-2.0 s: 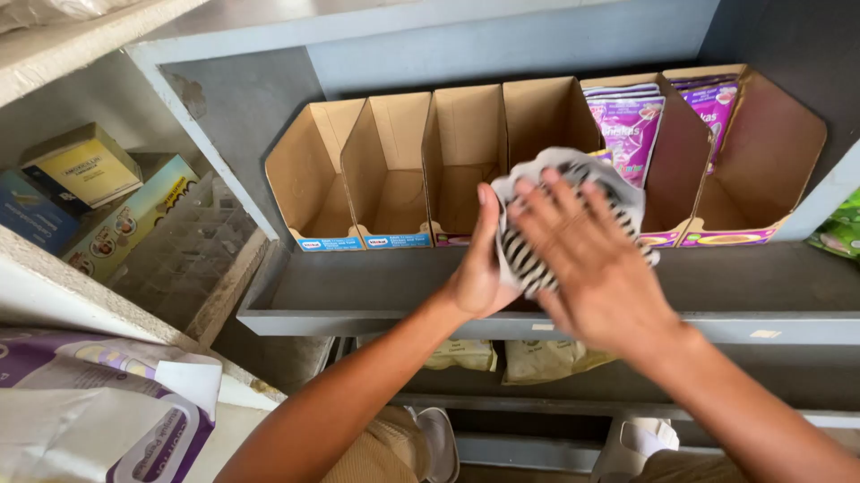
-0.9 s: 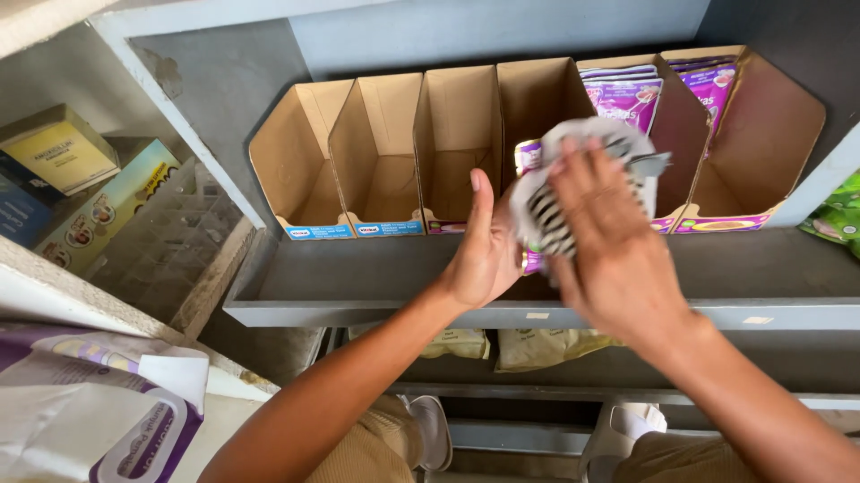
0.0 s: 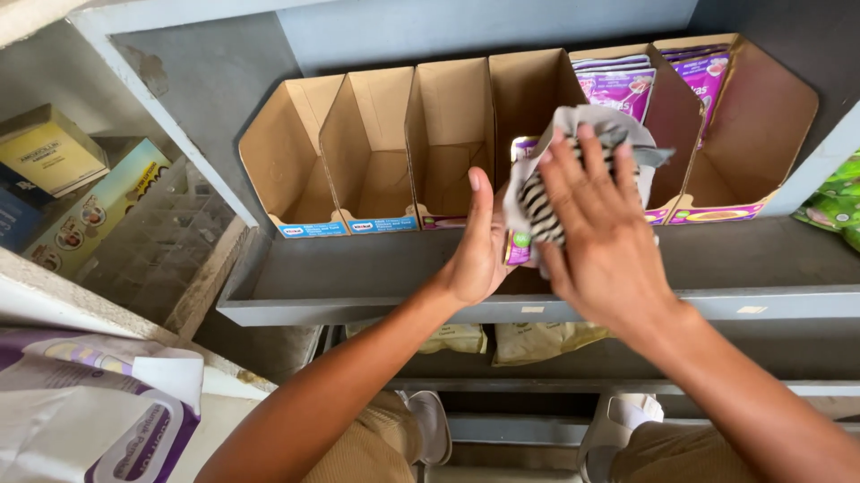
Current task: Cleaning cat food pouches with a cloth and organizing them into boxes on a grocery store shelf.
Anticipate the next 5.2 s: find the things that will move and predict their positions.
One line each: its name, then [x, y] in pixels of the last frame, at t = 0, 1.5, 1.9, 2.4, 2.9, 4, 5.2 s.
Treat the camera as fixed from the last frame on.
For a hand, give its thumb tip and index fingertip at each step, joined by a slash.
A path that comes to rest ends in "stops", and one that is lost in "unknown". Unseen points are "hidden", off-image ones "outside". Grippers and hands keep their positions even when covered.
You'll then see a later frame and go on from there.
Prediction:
black-and-white striped cloth: [580, 181] [597, 191] [571, 205] [581, 188] [557, 188] [575, 181] [576, 188]
purple Whiskas cat food pouch: [554, 199] [547, 205] [542, 194] [541, 192] [529, 178] [543, 200] [536, 190]
left hand: [471, 177]/[557, 157] [467, 178]/[561, 173] [456, 179]/[543, 172] [465, 178]/[544, 156] [459, 178]/[532, 162] [464, 179]/[547, 159] [453, 178]/[535, 147]
right hand: [541, 243]/[545, 152] [552, 249]/[558, 160] [530, 273]/[533, 182] [547, 246]/[542, 162] [523, 254]/[507, 175] [531, 242]/[526, 157] [546, 240]/[547, 161]

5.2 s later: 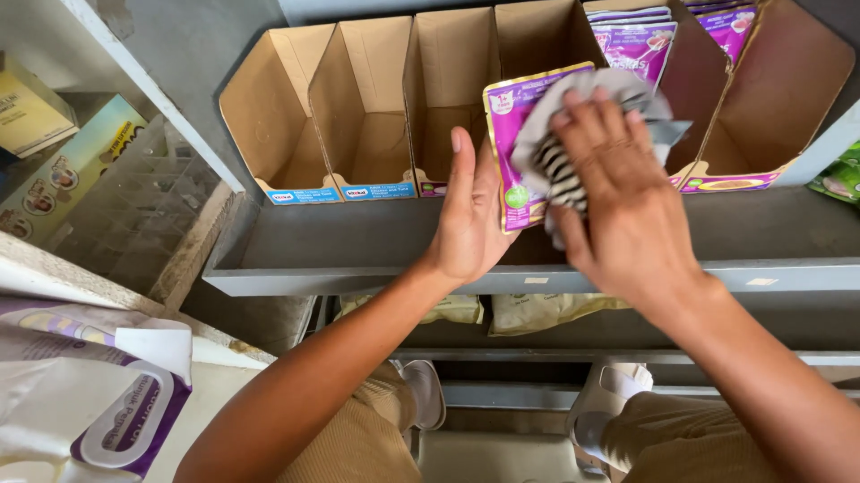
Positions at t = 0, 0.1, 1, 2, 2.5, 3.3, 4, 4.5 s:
black-and-white striped cloth: [591, 145] [594, 143] [600, 136] [572, 159] [557, 187] [593, 143] [578, 160] [560, 192]
purple Whiskas cat food pouch: [546, 148] [551, 147] [562, 168] [533, 145] [540, 145] [549, 154] [530, 143] [535, 133]
left hand: [455, 133]/[546, 100] [458, 131]/[551, 98] [483, 142]/[581, 125] [438, 131]/[537, 116] [448, 136]/[537, 134] [453, 133]/[562, 112] [442, 129]/[532, 101] [446, 137]/[524, 138]
right hand: [555, 203]/[560, 114] [560, 206]/[564, 115] [555, 204]/[562, 107] [548, 225]/[546, 136] [530, 252]/[511, 166] [549, 207]/[557, 113] [555, 219]/[556, 130] [514, 265]/[499, 178]

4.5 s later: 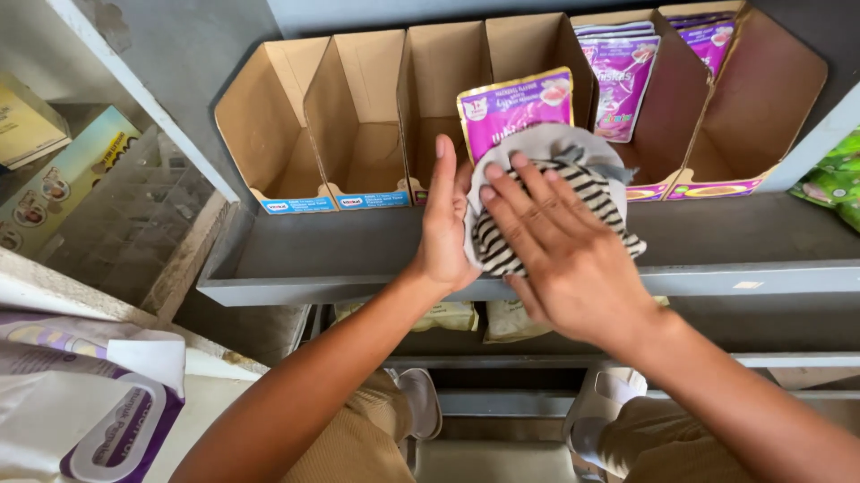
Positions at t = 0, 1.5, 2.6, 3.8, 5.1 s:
black-and-white striped cloth: [548, 201] [548, 183] [544, 209] [536, 196] [537, 251]
purple Whiskas cat food pouch: [524, 145] [506, 151] [513, 147] [497, 136] [487, 133]
left hand: [437, 149]/[513, 150] [444, 142]/[519, 124] [436, 151]/[496, 128] [461, 153]/[504, 139] [447, 148]/[475, 138]
right hand: [506, 273]/[489, 188] [536, 240]/[542, 155] [515, 272]/[489, 196] [521, 259]/[510, 175] [506, 292]/[477, 227]

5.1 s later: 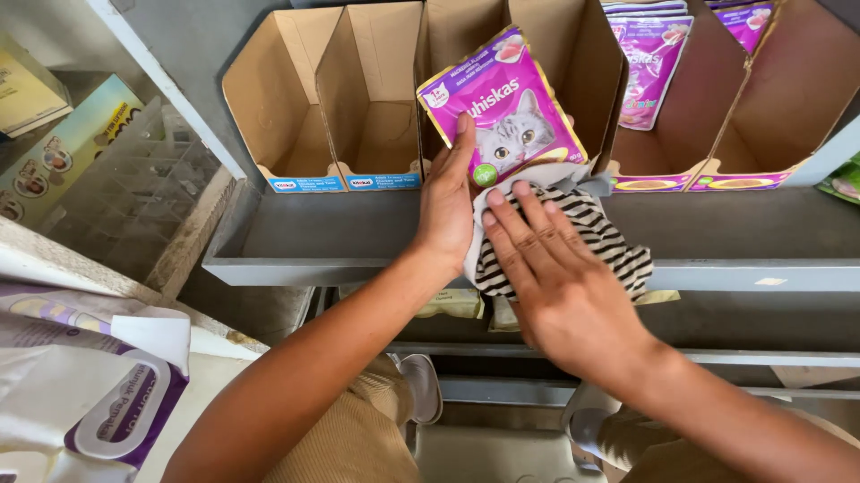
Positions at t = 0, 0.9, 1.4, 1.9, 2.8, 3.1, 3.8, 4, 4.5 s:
black-and-white striped cloth: [554, 239] [572, 199] [558, 233] [560, 205] [557, 230] [555, 231] [573, 178] [569, 168] [565, 209]
purple Whiskas cat food pouch: [503, 115] [495, 122] [502, 119] [494, 123] [500, 121] [498, 122] [516, 127] stops
left hand: [462, 130]/[489, 120] [463, 127]/[504, 116] [464, 129]/[496, 126] [460, 128]/[496, 123] [462, 132]/[487, 122] [461, 133]/[487, 125] [445, 118]/[524, 109] [420, 120]/[527, 104] [425, 124]/[520, 107]
right hand: [519, 280]/[492, 212] [550, 249]/[548, 166] [534, 280]/[514, 201] [552, 251]/[540, 170] [532, 262]/[511, 202] [535, 265]/[510, 198] [546, 249]/[524, 165] [548, 239]/[525, 155] [545, 265]/[502, 199]

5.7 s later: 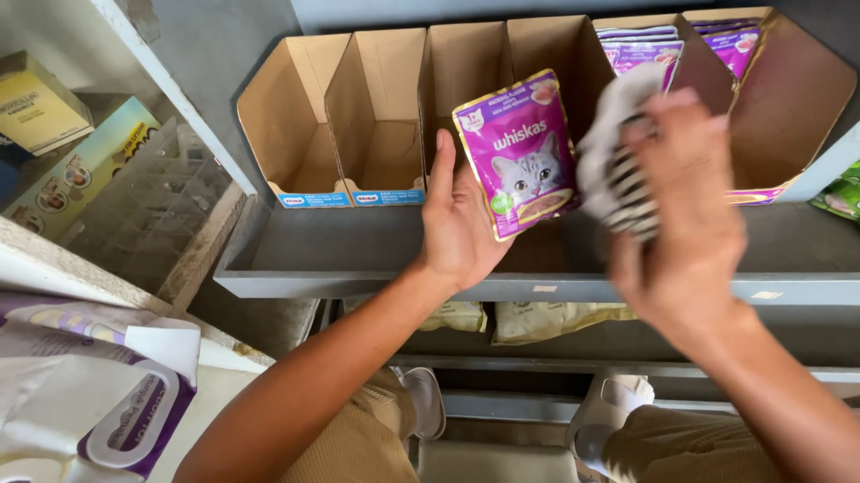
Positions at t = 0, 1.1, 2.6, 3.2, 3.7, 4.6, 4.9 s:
black-and-white striped cloth: [629, 158] [557, 175] [574, 174] [621, 179] [550, 231] [562, 190] [596, 150]
purple Whiskas cat food pouch: [516, 156] [535, 158] [518, 158] [517, 148] [515, 149] [530, 165] [545, 173]
left hand: [441, 135]/[536, 119] [450, 146]/[540, 138] [449, 135]/[522, 114] [453, 140]/[516, 121] [467, 146]/[517, 106] [438, 143]/[530, 139] [500, 160]/[548, 134]
right hand: [623, 202]/[630, 129] [510, 248]/[492, 165] [573, 241]/[546, 163] [609, 175]/[611, 136] [559, 243]/[546, 194] [537, 258]/[515, 167] [582, 221]/[578, 129]

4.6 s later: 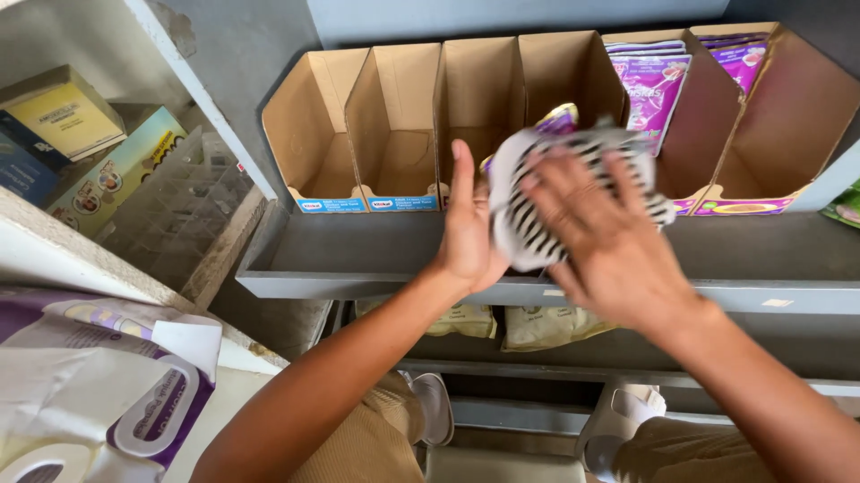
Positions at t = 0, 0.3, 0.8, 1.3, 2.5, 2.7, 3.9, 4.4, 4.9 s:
black-and-white striped cloth: [571, 199] [604, 160] [588, 183] [598, 182] [580, 197] [596, 198] [596, 183] [597, 186] [583, 207]
purple Whiskas cat food pouch: [540, 174] [555, 182] [559, 194] [560, 192] [580, 184] [574, 187] [573, 187] [558, 176] [544, 164]
left hand: [452, 152]/[541, 149] [511, 169]/[558, 145] [479, 157]/[565, 152] [504, 181]/[548, 173] [483, 162]/[559, 150] [488, 161]/[561, 144] [490, 162]/[572, 157] [481, 158]/[552, 138] [481, 159]/[542, 139]
right hand: [546, 264]/[526, 176] [591, 228]/[587, 140] [553, 257]/[545, 160] [563, 244]/[560, 153] [547, 261]/[531, 175] [553, 268]/[559, 174] [551, 254]/[552, 160] [569, 250]/[567, 165] [556, 276]/[544, 190]

